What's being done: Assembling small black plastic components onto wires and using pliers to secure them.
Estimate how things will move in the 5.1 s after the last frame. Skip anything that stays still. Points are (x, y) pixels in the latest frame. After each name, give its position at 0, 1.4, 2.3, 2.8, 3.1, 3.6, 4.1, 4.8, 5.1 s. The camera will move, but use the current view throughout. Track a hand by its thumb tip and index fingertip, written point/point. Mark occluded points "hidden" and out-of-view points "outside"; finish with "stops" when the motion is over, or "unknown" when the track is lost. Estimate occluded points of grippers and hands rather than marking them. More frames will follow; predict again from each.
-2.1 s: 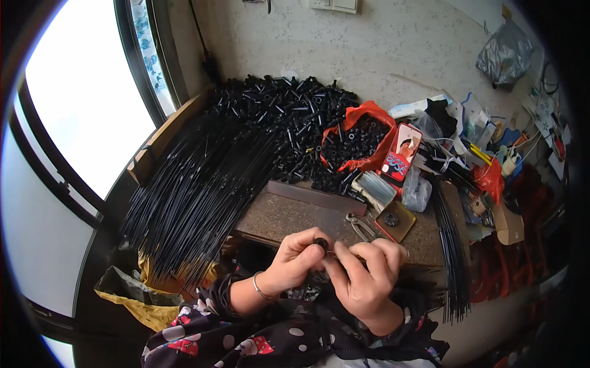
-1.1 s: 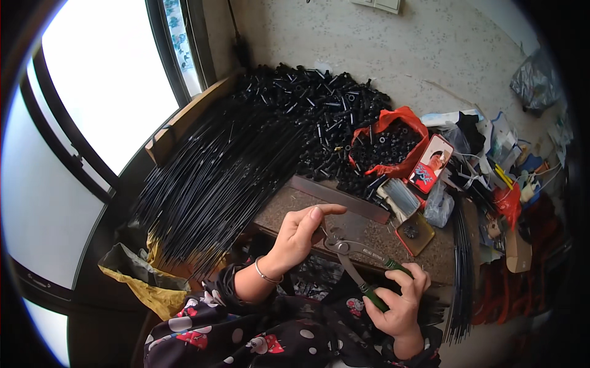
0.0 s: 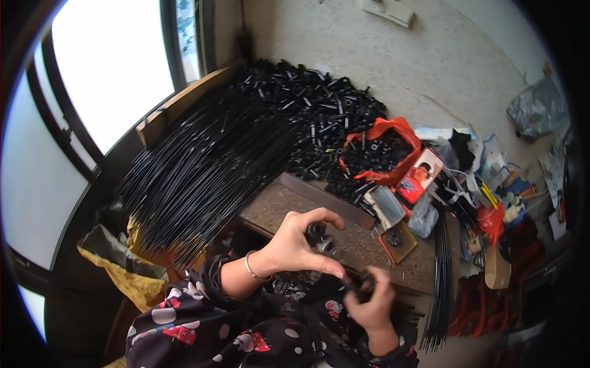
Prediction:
green-handled pliers: (348, 272) (400, 237) (430, 229) (416, 252) (415, 258) (339, 282) (344, 281) (353, 248) (357, 245)
black umbrella rib assembly with hub: (316, 234) (323, 235) (353, 252) (342, 261) (343, 267) (317, 235) (322, 240) (315, 227) (294, 225)
left hand: (343, 274)/(339, 231) (354, 255)/(350, 221) (374, 269)/(376, 242) (367, 281)/(366, 239) (366, 294)/(375, 245) (345, 264)/(346, 234) (344, 249)/(336, 241) (338, 228)/(340, 210) (317, 230)/(327, 213)
right hand: (345, 291)/(357, 274) (388, 252)/(393, 248) (388, 246)/(397, 239) (351, 270)/(369, 259) (358, 262)/(377, 247) (339, 305)/(332, 291) (343, 310)/(341, 294) (352, 275)/(354, 263) (358, 261)/(369, 255)

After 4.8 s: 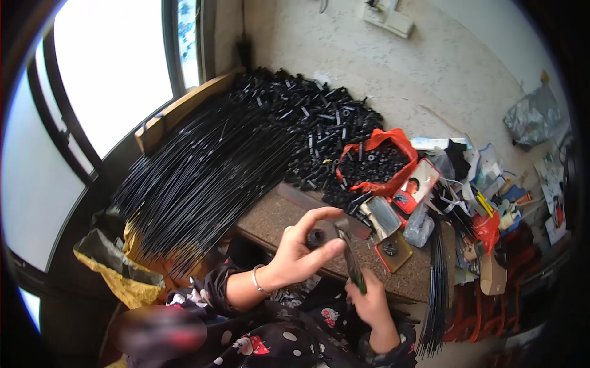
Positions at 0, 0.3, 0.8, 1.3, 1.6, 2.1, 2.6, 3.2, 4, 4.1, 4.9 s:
black umbrella rib assembly with hub: (315, 238) (295, 237) hidden hidden hidden hidden hidden hidden hidden hidden hidden
bundle of black umbrella ribs: hidden hidden hidden hidden hidden (183, 131) (256, 74) (350, 169) (369, 201) (371, 199) (339, 201)
single black umbrella rib: hidden hidden hidden hidden hidden hidden hidden hidden (336, 133) (330, 116) hidden
left hand: (338, 240)/(340, 222) (317, 242)/(327, 225) (333, 174)/(342, 137) (222, 173)/(222, 173) (169, 143)/(166, 141) (179, 137)/(178, 140) (270, 82)/(271, 82) (358, 172)/(353, 166) (348, 174)/(349, 186) (332, 138)/(337, 146) (360, 205)/(368, 209)
right hand: (350, 284)/(352, 273) (355, 270)/(366, 264) (402, 288)/(415, 274) (442, 286)/(447, 281) (439, 274)/(447, 266) (380, 265)/(384, 255) (356, 268)/(352, 259) (346, 264)/(356, 245) (349, 248)/(347, 236) (349, 245)/(349, 234) (319, 267)/(318, 250)

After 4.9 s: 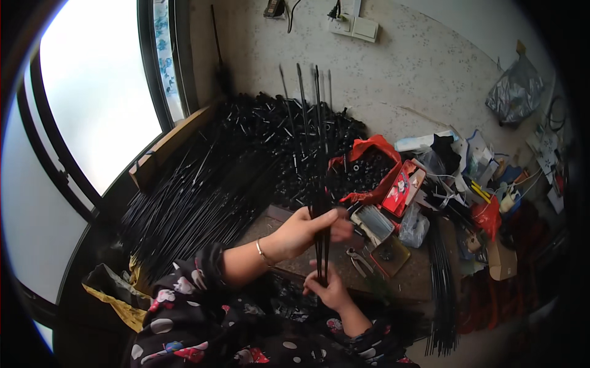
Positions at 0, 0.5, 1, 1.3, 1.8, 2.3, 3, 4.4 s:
bundle of black umbrella ribs: (322, 216) (337, 269) (325, 252) (321, 260) (318, 252) (320, 235) (324, 227) (322, 248)
left hand: (339, 217)/(349, 220) (327, 297)/(332, 294) (318, 278)/(328, 261) (315, 295)/(334, 289) (318, 287)/(333, 278) (335, 275)/(344, 269) (338, 257)/(346, 250) (314, 284)/(324, 255)
right hand: (313, 280)/(311, 264) (367, 215)/(331, 224) (379, 251)/(329, 254) (342, 226)/(321, 232) (319, 279)/(317, 262) (351, 228)/(339, 219) (364, 233)/(360, 225) (317, 310)/(305, 302)

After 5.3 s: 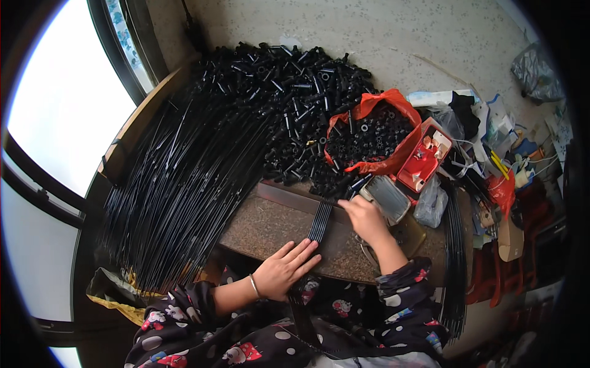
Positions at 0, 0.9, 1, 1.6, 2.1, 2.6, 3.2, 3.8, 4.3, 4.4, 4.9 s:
right hand: (351, 209)/(345, 205) (359, 202)/(357, 197) (359, 206)/(354, 201) (359, 209)/(351, 205) (353, 209)/(344, 208) (376, 193)/(378, 186) (360, 210)/(356, 204) (352, 214)/(346, 209) (355, 208)/(350, 203) (363, 213)/(357, 209) (345, 206)/(341, 203)

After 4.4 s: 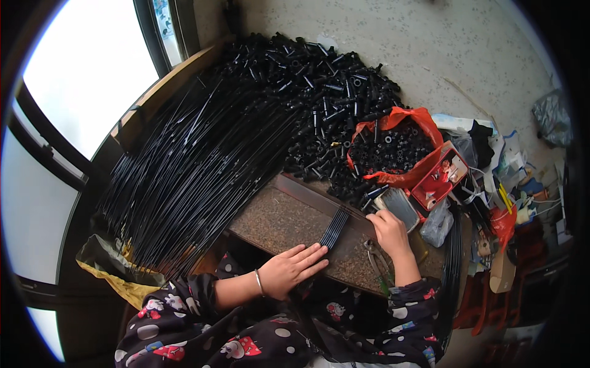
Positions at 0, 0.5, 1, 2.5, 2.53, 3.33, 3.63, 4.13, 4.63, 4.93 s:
bundle of black umbrella ribs: (328, 239) (329, 239) (324, 255) (317, 298) (316, 301) (318, 299) (309, 301) (311, 299) (310, 310) (302, 313)
black plastic runner tube: hidden hidden hidden hidden hidden hidden hidden hidden (309, 232) (310, 256)
thin silver wire: (358, 213) (345, 207) hidden hidden hidden (345, 268) (332, 268) hidden hidden hidden
left hand: (297, 287)/(325, 259) (304, 291)/(326, 258) (310, 300)/(328, 260) (350, 291)/(355, 266) (348, 304)/(360, 278) (318, 128)/(314, 123) (313, 200)/(314, 192) (309, 175)/(307, 173) (310, 226)/(306, 219) (315, 269)/(316, 263)
right hand: (374, 221)/(369, 216) (358, 210)/(354, 207) (334, 307)/(326, 281) (324, 275)/(313, 269) (326, 272)/(316, 266) (342, 263)/(335, 259) (331, 266)/(324, 262) (335, 269)/(330, 265) (335, 276)/(335, 270) (324, 279)/(325, 274)

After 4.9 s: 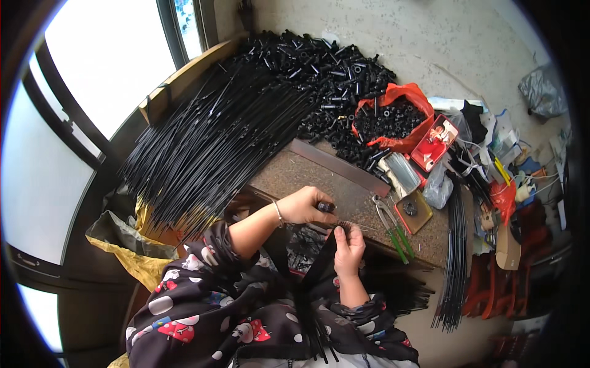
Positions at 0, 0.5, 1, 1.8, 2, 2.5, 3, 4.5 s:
black plastic runner tube: (324, 207) (296, 211) (305, 207) (309, 221) (298, 217) (309, 212) (304, 211) hidden
slim black plastic top hub: hidden (320, 219) (333, 214) (333, 214) (328, 214) (328, 212) (324, 229) (341, 202)
left hand: (329, 219)/(330, 215) (313, 222)/(319, 217) (324, 221)/(329, 214) (326, 229)/(329, 216) (324, 230)/(326, 217) (322, 224)/(324, 215) (314, 235)/(314, 231) (343, 210)/(334, 209)
right hand: (338, 229)/(338, 225) (340, 228)/(340, 225) (335, 228)/(338, 224) (333, 228)/(336, 221) (332, 228)/(333, 225) (331, 228)/(329, 226) (323, 241)/(309, 237) (335, 233)/(329, 230)

